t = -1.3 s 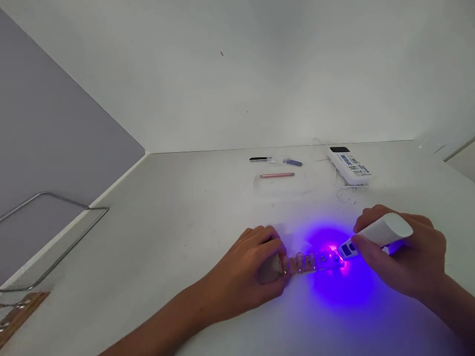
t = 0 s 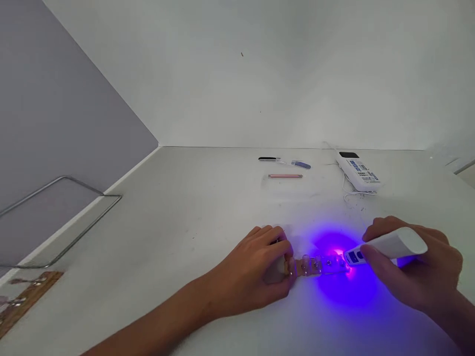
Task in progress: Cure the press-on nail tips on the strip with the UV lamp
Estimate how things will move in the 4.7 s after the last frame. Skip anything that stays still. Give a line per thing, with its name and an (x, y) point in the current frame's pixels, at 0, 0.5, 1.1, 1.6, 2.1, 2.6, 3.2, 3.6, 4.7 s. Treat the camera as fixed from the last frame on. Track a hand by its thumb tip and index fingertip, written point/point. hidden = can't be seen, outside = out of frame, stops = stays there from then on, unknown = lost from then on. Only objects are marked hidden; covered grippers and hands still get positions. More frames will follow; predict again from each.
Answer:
white handheld UV lamp: (387, 246) (387, 249) (387, 250) (387, 251) (391, 253) stops
left hand: (287, 273)/(287, 272) (285, 274)/(286, 271) (288, 287)/(283, 261) (287, 277)/(284, 258) (282, 244)/(277, 266) (275, 252)/(279, 267) (270, 251)/(286, 252) (270, 254)/(286, 255) (272, 253)/(289, 257)

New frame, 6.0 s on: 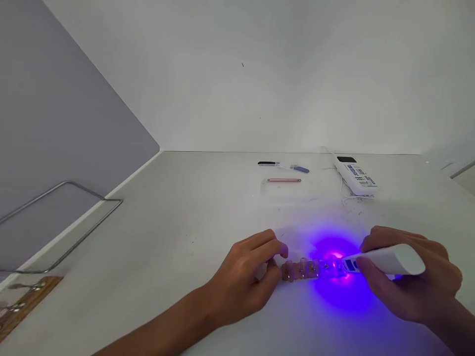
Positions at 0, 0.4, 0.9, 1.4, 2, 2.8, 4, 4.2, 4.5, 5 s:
left hand: (268, 259)/(287, 264) (266, 259)/(285, 265) (267, 260)/(286, 266) (266, 261)/(286, 267) (265, 260)/(285, 268) (266, 259)/(286, 266) (266, 258)/(285, 270) stops

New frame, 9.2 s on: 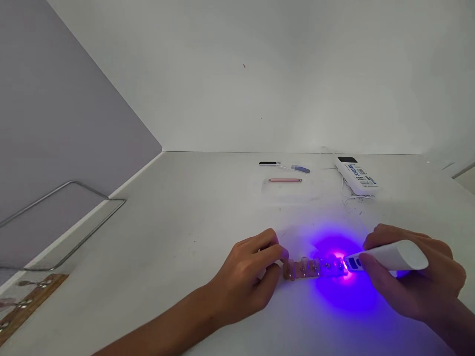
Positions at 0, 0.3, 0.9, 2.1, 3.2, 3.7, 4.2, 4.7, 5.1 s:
left hand: (267, 258)/(286, 268) (268, 258)/(287, 268) (268, 257)/(286, 269) (273, 256)/(286, 271) (271, 257)/(286, 270) (273, 258)/(284, 272) stops

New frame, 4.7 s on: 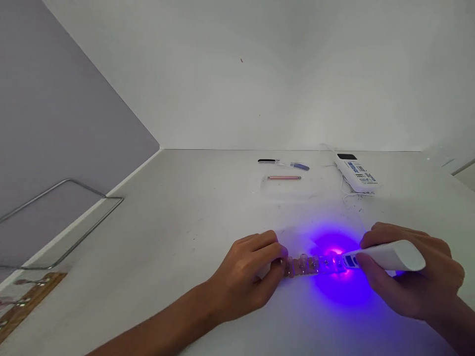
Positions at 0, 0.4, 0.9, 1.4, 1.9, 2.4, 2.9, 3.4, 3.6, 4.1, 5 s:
white handheld UV lamp: (384, 256) (384, 256) (384, 256) (383, 257) (384, 257) (384, 256) (385, 256) (386, 256) (386, 256) (384, 255) (381, 231)
right hand: (361, 244)/(367, 261) (362, 244)/(367, 261) (361, 243)/(366, 259) (361, 245)/(366, 260) (362, 245)/(367, 259) (361, 245)/(368, 260) (361, 245)/(368, 259) (361, 244)/(368, 258) (361, 245)/(367, 260) (361, 245)/(368, 258) (352, 231)/(361, 235)

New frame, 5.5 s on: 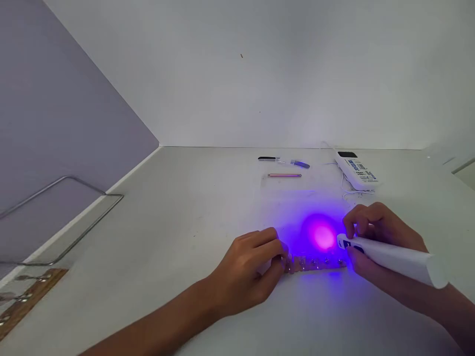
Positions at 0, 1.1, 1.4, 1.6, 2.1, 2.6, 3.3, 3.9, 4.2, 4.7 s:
white handheld UV lamp: (390, 257) (381, 232) (380, 231) (385, 237) (385, 239) (403, 238) (385, 243) (381, 246) stops
right hand: (349, 248)/(361, 244) (339, 233)/(358, 241) (347, 228)/(359, 243) (346, 232)/(355, 256) (344, 238)/(360, 266) (366, 230)/(383, 259) (339, 241)/(355, 266) (334, 248)/(353, 267) (346, 249)/(355, 251) (350, 249)/(356, 255)

